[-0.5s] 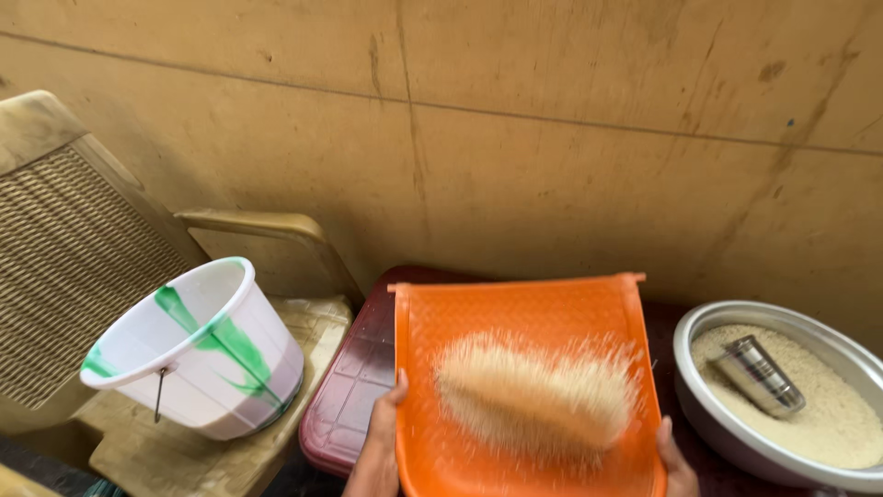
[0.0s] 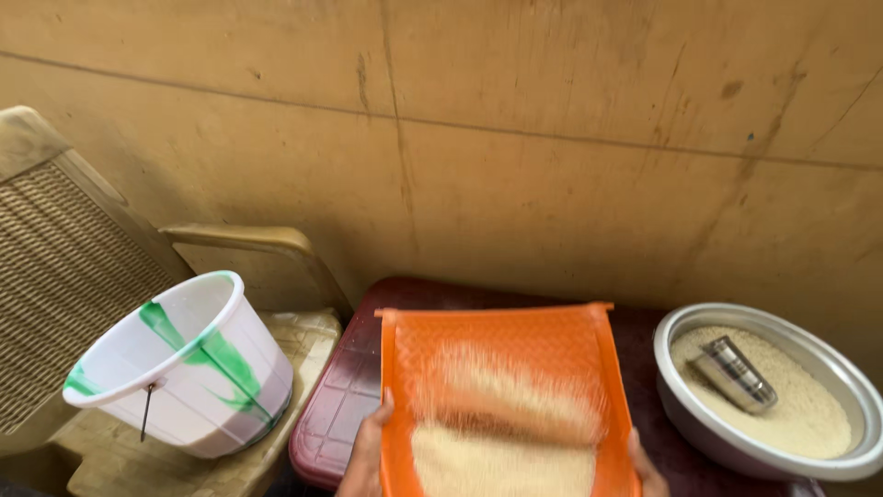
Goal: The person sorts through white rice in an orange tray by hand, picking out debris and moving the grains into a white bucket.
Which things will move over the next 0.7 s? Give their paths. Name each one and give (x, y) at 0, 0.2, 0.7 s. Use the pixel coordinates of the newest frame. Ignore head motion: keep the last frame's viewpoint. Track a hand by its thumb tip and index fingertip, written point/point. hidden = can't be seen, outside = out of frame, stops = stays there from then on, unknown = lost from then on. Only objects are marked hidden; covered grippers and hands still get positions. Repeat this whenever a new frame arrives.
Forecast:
orange plastic winnowing tray: (505, 414) (503, 381) (497, 400)
left hand: (391, 391)/(414, 389) (381, 360)/(410, 360) (384, 371)/(411, 375)
right hand: (636, 411)/(598, 393) (642, 399)/(599, 384) (624, 412)/(576, 398)

